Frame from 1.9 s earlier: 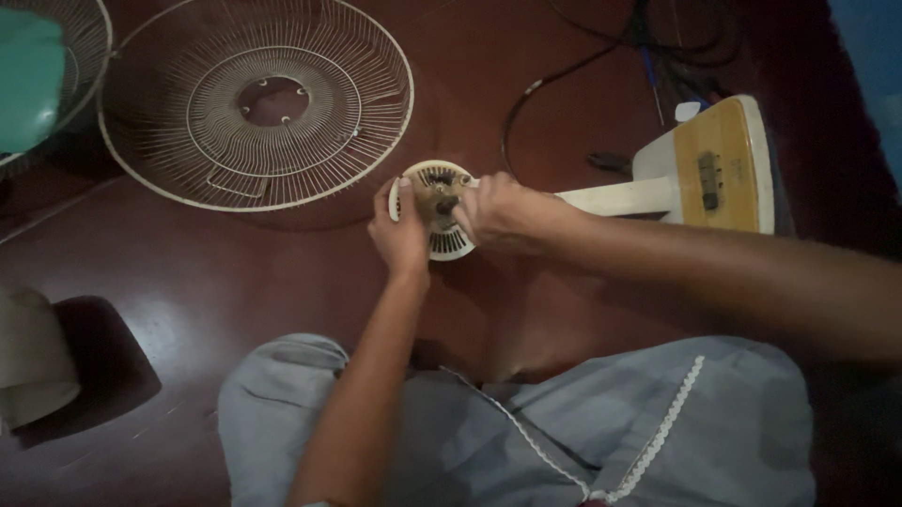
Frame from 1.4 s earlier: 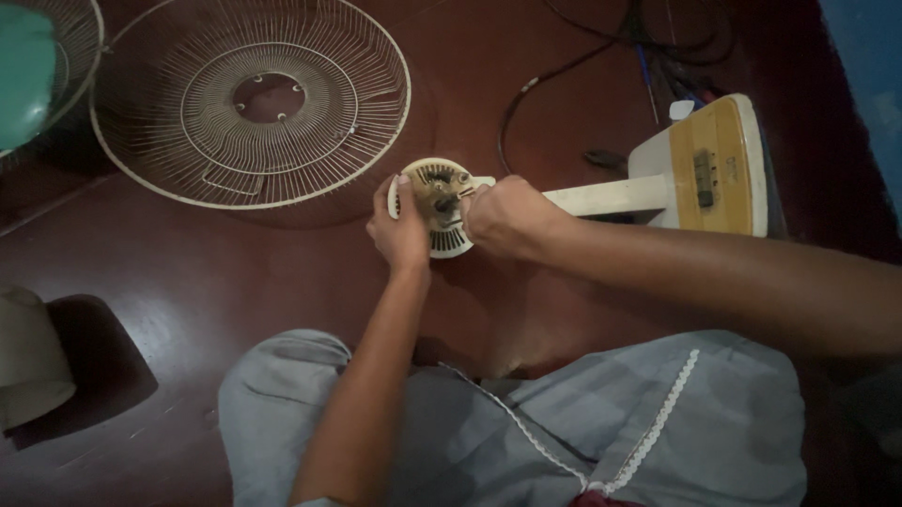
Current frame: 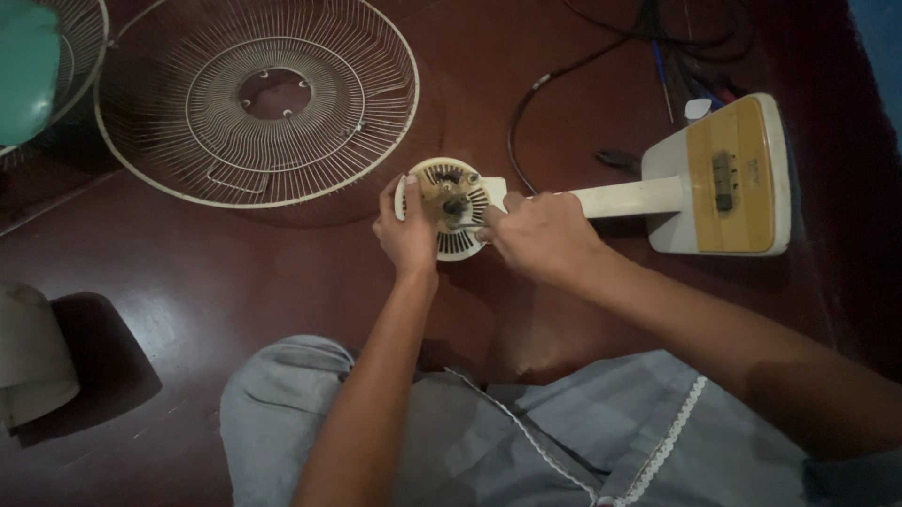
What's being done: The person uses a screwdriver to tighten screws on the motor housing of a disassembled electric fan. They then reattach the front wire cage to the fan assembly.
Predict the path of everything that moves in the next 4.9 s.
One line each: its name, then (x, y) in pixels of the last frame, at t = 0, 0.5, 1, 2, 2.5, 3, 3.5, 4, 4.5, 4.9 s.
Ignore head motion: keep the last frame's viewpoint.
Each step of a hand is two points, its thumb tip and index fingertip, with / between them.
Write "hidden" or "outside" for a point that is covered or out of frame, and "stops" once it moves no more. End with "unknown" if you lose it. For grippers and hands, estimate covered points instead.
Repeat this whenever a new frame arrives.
left hand: (408, 177)/(404, 179) (412, 179)/(409, 177) (408, 181)/(406, 178) (469, 221)/(470, 193) (472, 220)/(476, 204) (466, 223)/(476, 200) (400, 172)/(409, 175) (397, 174)/(394, 183) stops
right hand: (483, 237)/(504, 226) (492, 230)/(499, 231) (469, 180)/(460, 205) (489, 126)/(475, 176) (459, 230)/(455, 206) (480, 227)/(502, 216) (482, 222)/(498, 217) (488, 220)/(491, 201) (487, 214)/(497, 207) (490, 210)/(501, 209)

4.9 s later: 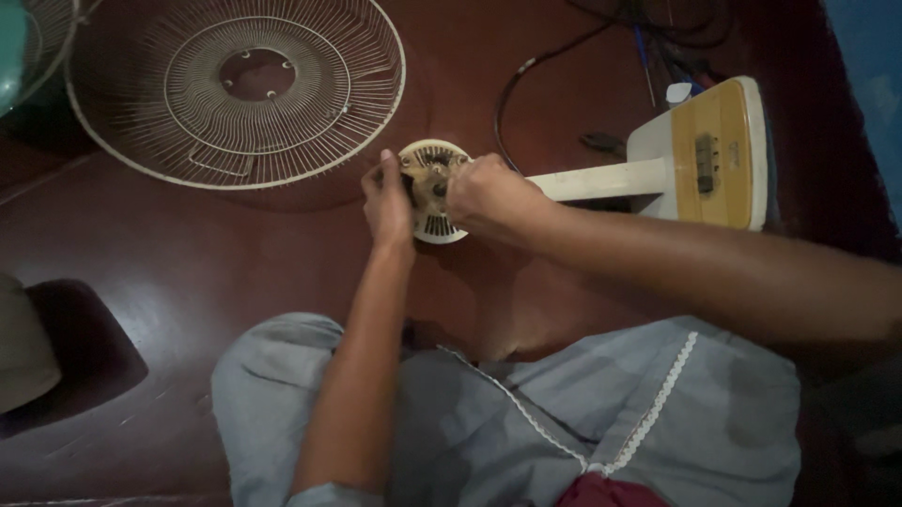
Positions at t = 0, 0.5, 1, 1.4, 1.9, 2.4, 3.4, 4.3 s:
cream and yellow fan body with motor: (592, 183) (594, 184) (594, 185) (598, 182) (635, 175) (624, 173) (541, 197) (618, 167)
green-handled screwdriver: hidden hidden hidden (474, 212) (498, 149) (469, 158) hidden hidden
left hand: (385, 154)/(383, 166) (388, 151)/(387, 164) (388, 151)/(388, 163) (389, 150)/(387, 160) (406, 151)/(391, 160) (410, 151)/(391, 162) (393, 153)/(390, 166) (393, 154)/(388, 164)
right hand: (476, 190)/(487, 189) (482, 203)/(492, 206) (479, 204)/(482, 208) (488, 225)/(497, 224) (499, 159)/(513, 160) (474, 172)/(492, 155) (464, 151)/(494, 138) (467, 158)/(481, 150)

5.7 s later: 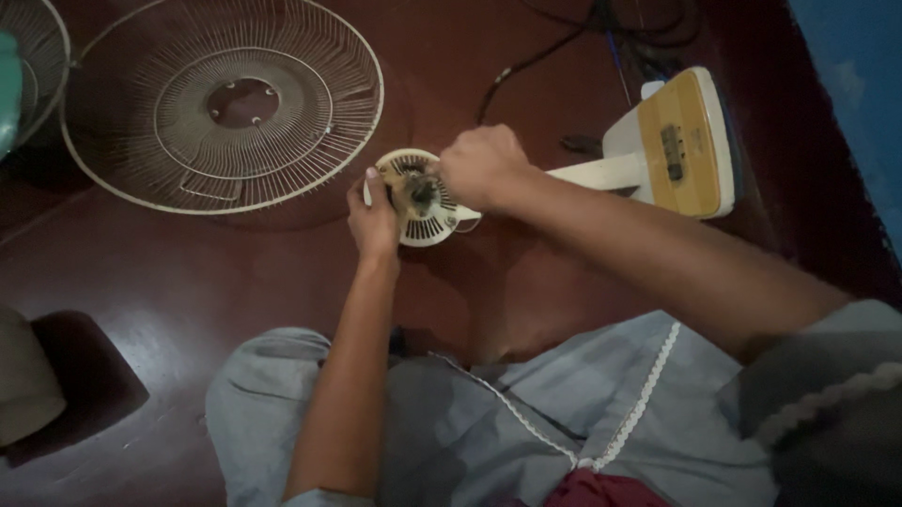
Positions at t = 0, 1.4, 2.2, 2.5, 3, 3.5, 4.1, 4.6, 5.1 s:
cream and yellow fan body with motor: (584, 175) (583, 177) (584, 176) (595, 167) (598, 168) (604, 160) (540, 191) (591, 170) (585, 173)
green-handled screwdriver: (434, 173) (446, 164) (437, 169) (427, 176) hidden hidden (439, 139) (439, 172) (433, 169)
right hand: (439, 178)/(446, 181) (448, 170)/(460, 155) (447, 174)/(449, 157) (447, 167)/(464, 159) (449, 167)/(465, 164) (452, 174)/(458, 171) (440, 140)/(472, 156) (437, 177)/(457, 161) (435, 178)/(457, 163)

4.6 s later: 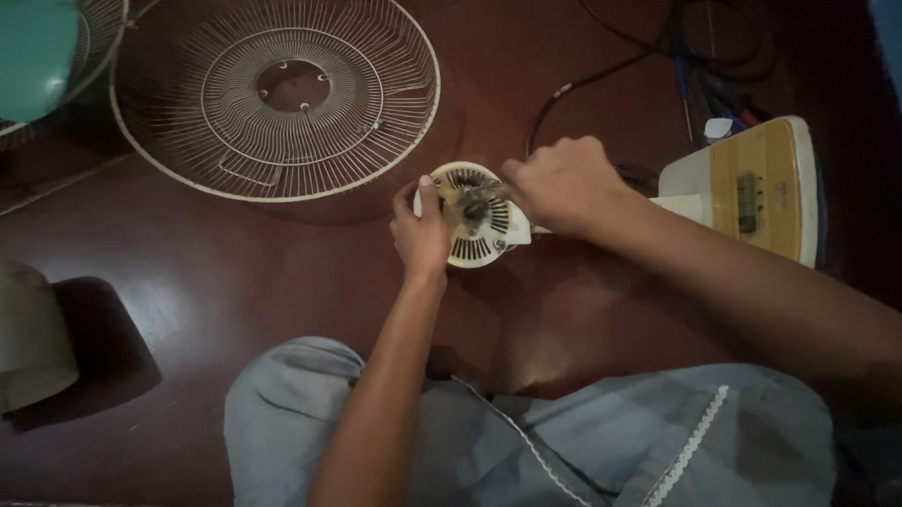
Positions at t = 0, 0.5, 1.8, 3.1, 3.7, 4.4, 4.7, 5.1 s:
cream and yellow fan body with motor: (668, 206) (661, 209) (659, 208) (645, 212) (649, 211) (667, 202) (549, 234) (674, 195)
green-handled screwdriver: (499, 190) (493, 187) (496, 184) (502, 191) (501, 186) (486, 193) (478, 200) (481, 192)
right hand: (497, 196)/(519, 180) (494, 197)/(519, 182) (513, 193)/(504, 186) (520, 202)/(503, 188) (515, 196)/(499, 186) (510, 185)/(531, 183) (506, 179)/(519, 175) (516, 191)/(526, 195)

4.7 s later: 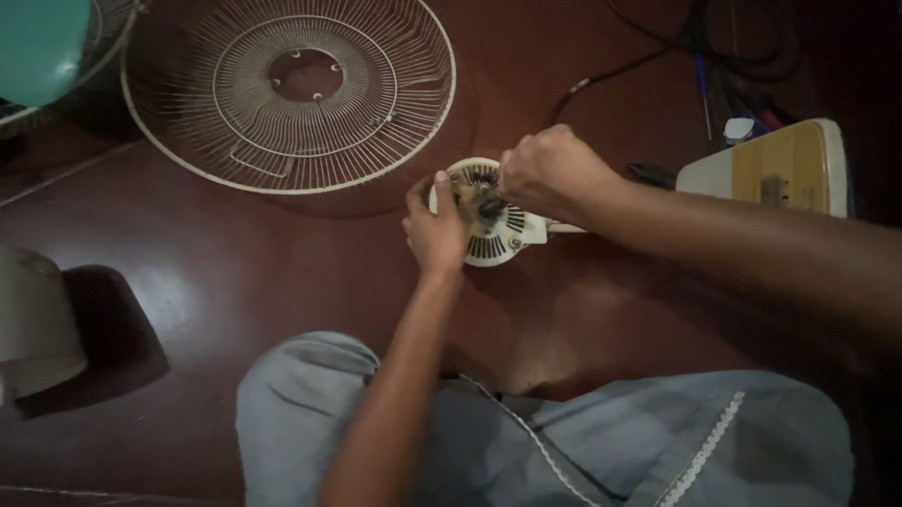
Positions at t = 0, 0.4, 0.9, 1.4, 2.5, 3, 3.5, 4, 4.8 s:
cream and yellow fan body with motor: (567, 228) (697, 190) (649, 208) (664, 207) (664, 204) (659, 201) (649, 207) (636, 212) (635, 209)
green-handled screwdriver: (496, 193) (499, 185) (507, 200) (522, 185) (519, 188) (504, 188) (527, 188) (508, 228) (491, 242)
right hand: (524, 172)/(538, 167) (534, 185)/(545, 188) (512, 222)/(529, 211) (525, 196)/(544, 186) (524, 196)/(536, 181) (526, 190)/(532, 183) (524, 190)/(528, 191) (514, 242)/(510, 224) (499, 256)/(493, 237)

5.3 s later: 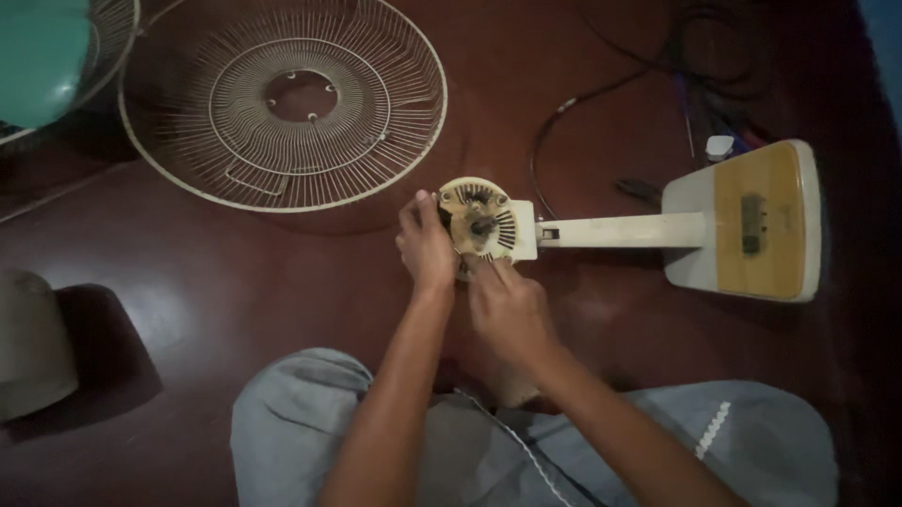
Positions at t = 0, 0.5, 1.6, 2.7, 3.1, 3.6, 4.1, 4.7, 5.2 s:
cream and yellow fan body with motor: (620, 231) (624, 233) (657, 255) (668, 211) (660, 134) (666, 85) (669, 101) (833, 147) (702, 131)
green-handled screwdriver: (469, 268) (616, 299) (817, 267) (816, 275) (691, 251) (578, 261) (607, 241) (689, 256) (849, 287)
left hand: (420, 194)/(420, 199) (423, 189)/(422, 197) (460, 216)/(443, 220) (514, 141)/(472, 138) outside (832, 18)/outside (874, 42)/outside outside (695, 131)/(690, 27)
right hand: (473, 277)/(468, 256) (610, 306)/(615, 293) (812, 258)/(826, 257) (802, 270)/(823, 263) (690, 253)/(708, 238) (594, 251)/(579, 245) (597, 241)/(585, 238) (701, 237)/(684, 246) outside

